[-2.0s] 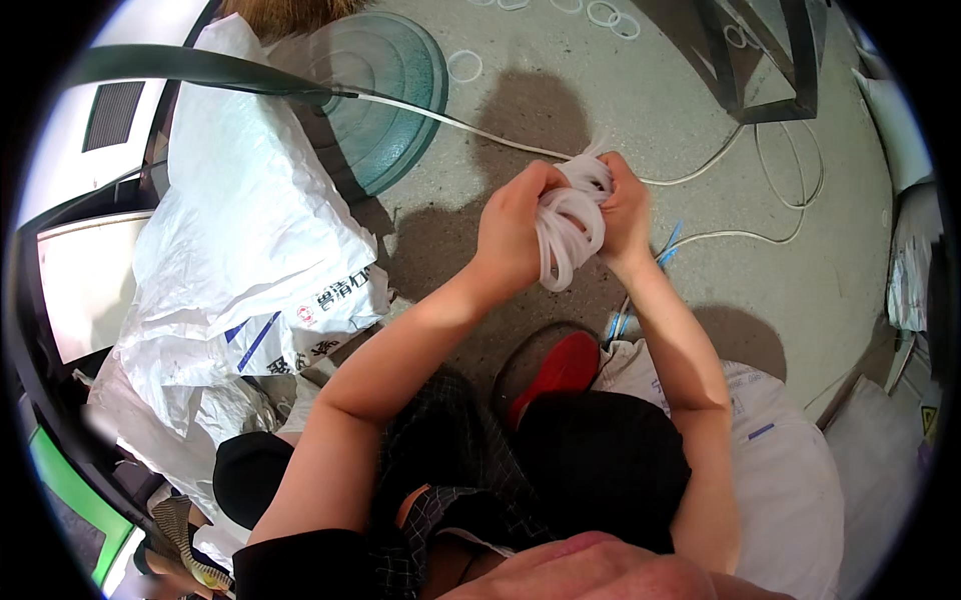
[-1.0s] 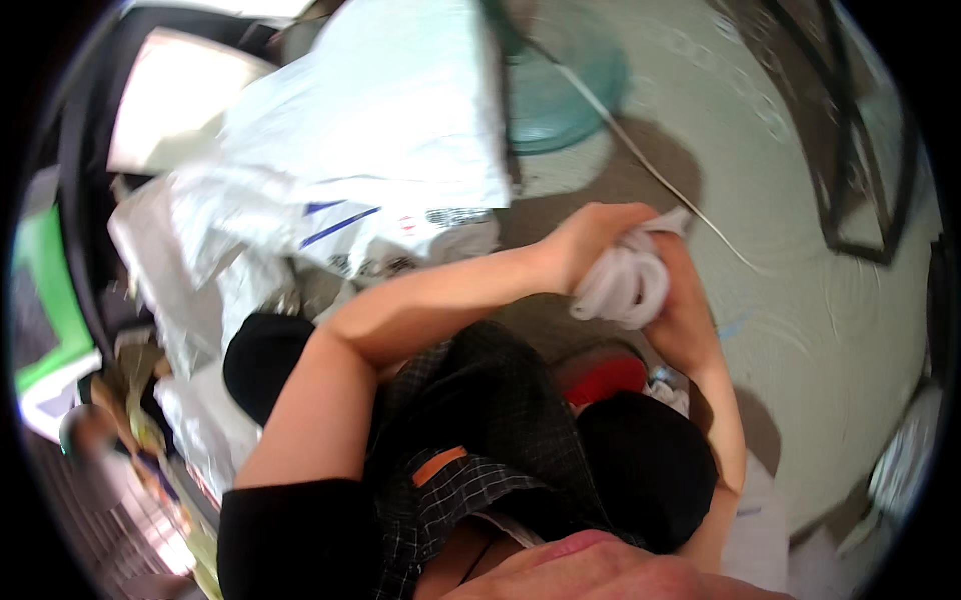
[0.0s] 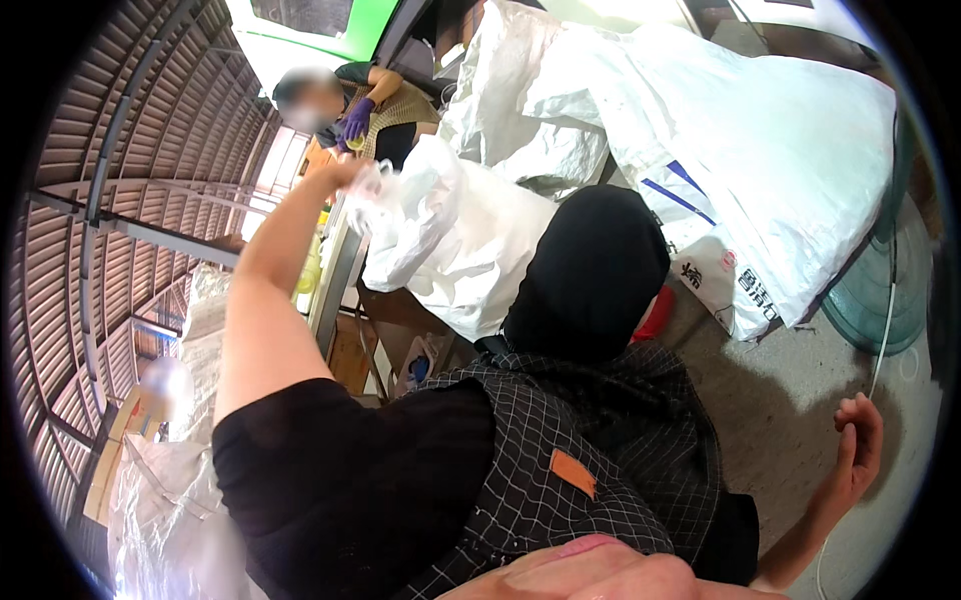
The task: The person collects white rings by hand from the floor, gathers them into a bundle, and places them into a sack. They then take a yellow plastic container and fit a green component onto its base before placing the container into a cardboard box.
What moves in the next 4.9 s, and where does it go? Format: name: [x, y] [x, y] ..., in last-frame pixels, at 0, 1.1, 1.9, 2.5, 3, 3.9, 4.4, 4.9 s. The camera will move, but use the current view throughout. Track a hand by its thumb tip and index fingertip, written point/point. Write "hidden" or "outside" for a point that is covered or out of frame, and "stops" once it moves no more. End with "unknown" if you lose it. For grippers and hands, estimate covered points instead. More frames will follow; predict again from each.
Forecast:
left hand: [400, 180]/[394, 164] [900, 372]/[909, 359] unknown

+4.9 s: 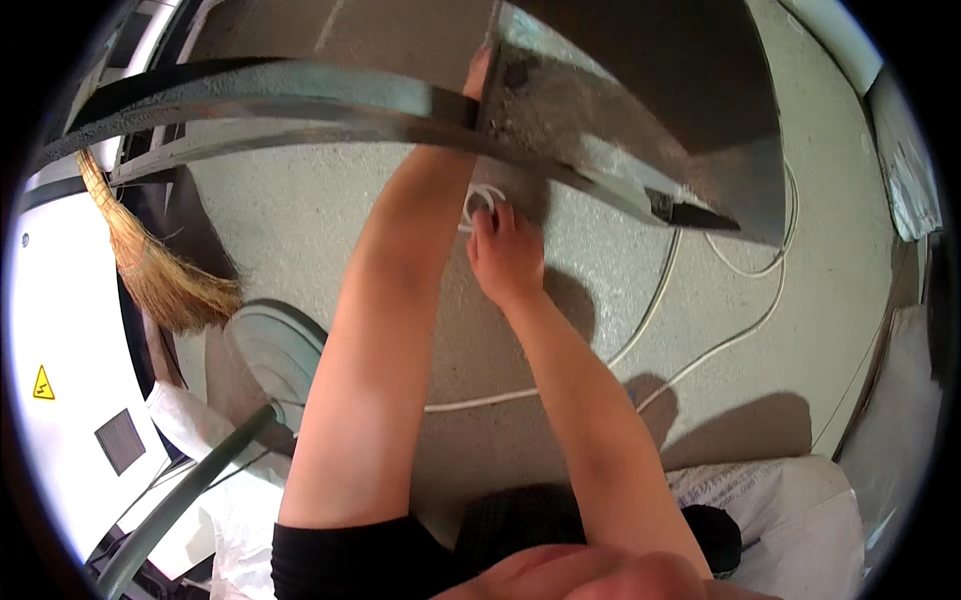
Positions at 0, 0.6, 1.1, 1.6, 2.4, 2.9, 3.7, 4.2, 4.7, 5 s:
bundle of white rings: hidden [401, 215] [448, 350] [490, 483] outside hidden hidden [826, 69] [795, 51] [826, 70]
small bunch of white rings: [482, 206] [483, 194] [488, 184] [475, 467] hidden hidden hidden hidden hidden hidden
small bunch of white rings: hidden hidden hidden hidden hidden hidden hidden hidden [615, 89] [811, 109]
left hand: [533, 58]/[522, 50] [406, 202]/[409, 180] [442, 340]/[429, 323] [488, 480]/[474, 464] outside/[565, 598] unknown
right hand: [483, 232]/[489, 223] [489, 215]/[496, 204] [495, 191]/[506, 182] [497, 452]/[488, 446] outside unknown

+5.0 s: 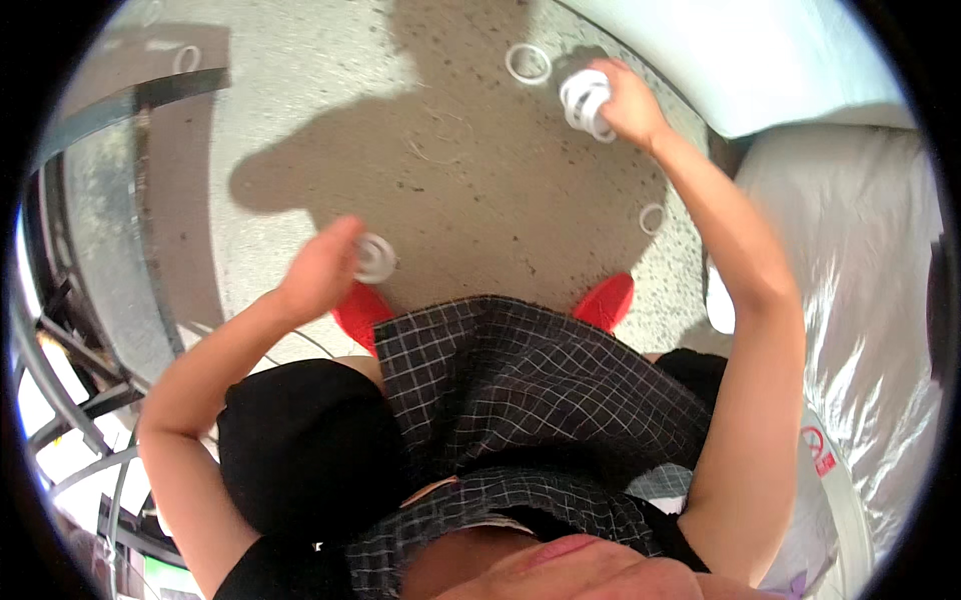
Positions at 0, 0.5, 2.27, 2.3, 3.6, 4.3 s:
bundle of white rings: [587, 102] [613, 170] hidden hidden hidden hidden
small bunch of white rings: [372, 258] [449, 261] hidden hidden hidden hidden
small bunch of white rings: hidden hidden hidden hidden [164, 26] [119, 161]
left hand: [342, 254]/[349, 232] [430, 260]/[448, 242] unknown
right hand: [596, 96]/[581, 71] [619, 163]/[613, 135] unknown

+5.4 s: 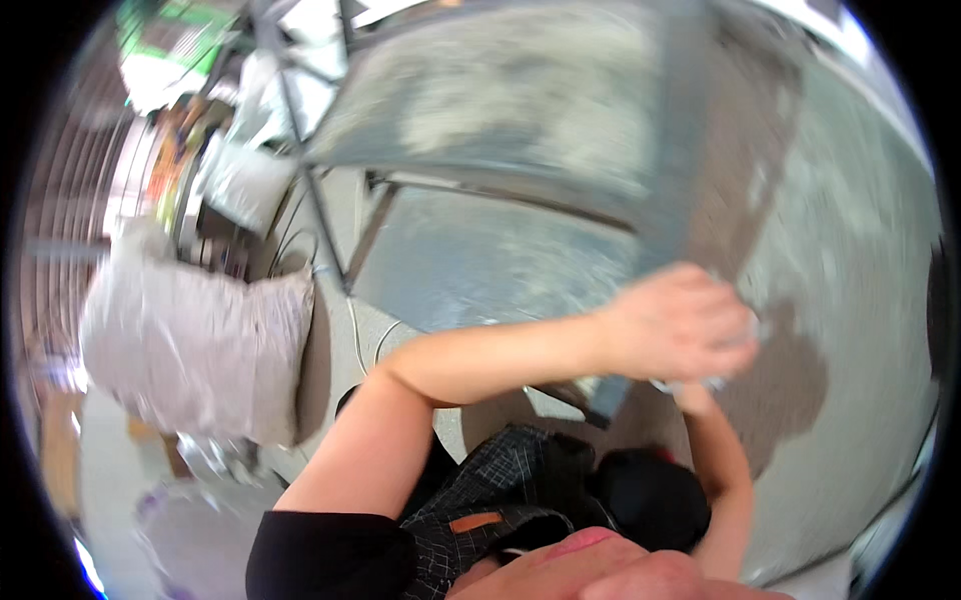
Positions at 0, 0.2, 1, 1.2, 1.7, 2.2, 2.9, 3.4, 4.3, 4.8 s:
bundle of white rings: [736, 333] [663, 424] [127, 477] [106, 408] [126, 257] [162, 160] hidden hidden hidden hidden
small bunch of white rings: [679, 385] [626, 409] [109, 460] [83, 401] hidden hidden hidden hidden hidden hidden
single white ring: hidden hidden hidden hidden hidden hidden hidden [253, 124] [305, 171] hidden
left hand: [711, 353]/[742, 343] [681, 409]/[687, 396] [115, 463]/[138, 444] [107, 408]/[121, 391] [121, 251]/[131, 252] [159, 161]/[166, 158] [198, 159]/[194, 159] [202, 149]/[201, 148] stops
right hand: [661, 357]/[667, 342] [720, 401]/[728, 389] [114, 449]/[131, 429] [87, 408]/[106, 381] [122, 266]/[137, 249] [155, 162]/[167, 159] [218, 147]/[219, 143] [249, 122]/[252, 119] [311, 165]/[313, 169] [327, 188]/[329, 192]

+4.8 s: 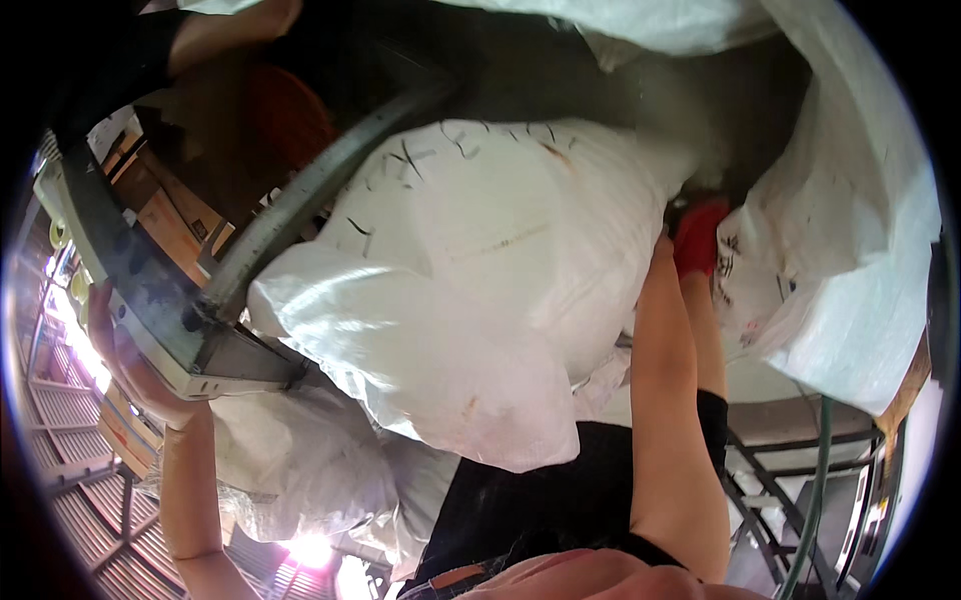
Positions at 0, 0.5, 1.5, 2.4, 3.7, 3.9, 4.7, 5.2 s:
white sack of rings: [466, 285] [466, 285] [466, 285] [466, 285] [498, 347] [482, 412] outside [126, 558]
left hand: [169, 333]/[119, 312] [134, 316]/[130, 271] [125, 327]/[125, 282] [151, 294]/[116, 275] [446, 389]/[457, 373] [453, 441]/[462, 428] outside/[197, 598] [169, 540]/[164, 513]
right hand: [666, 217]/[660, 214] [670, 226]/[664, 221] [666, 231]/[674, 231] [142, 401]/[129, 376] [599, 332]/[621, 280] [553, 500]/[572, 453] unknown

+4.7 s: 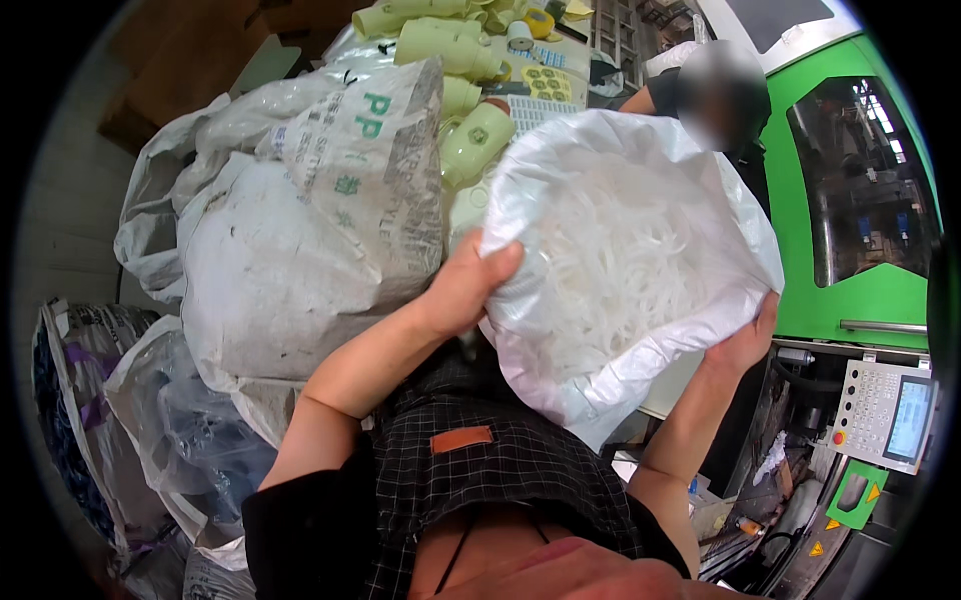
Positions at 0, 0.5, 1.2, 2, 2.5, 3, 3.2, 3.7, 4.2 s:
white sack of rings: [623, 262] [603, 197] [575, 231] [556, 238] [572, 240] [576, 226] [563, 217] [565, 242] [565, 238]
left hand: [511, 243]/[536, 229] [480, 150]/[469, 148] [496, 161]/[509, 183] [458, 259]/[484, 250] [489, 303]/[499, 308] [497, 320]/[514, 288] [481, 308]/[498, 273] [431, 243]/[429, 234] [596, 174]/[602, 157]
right hand: [767, 288]/[749, 257] [706, 210]/[700, 199] [675, 198]/[671, 199] [513, 125]/[508, 132] [683, 272]/[689, 292] [634, 314]/[626, 275] [619, 303]/[611, 267] [668, 291]/[672, 285] [653, 262]/[652, 264]

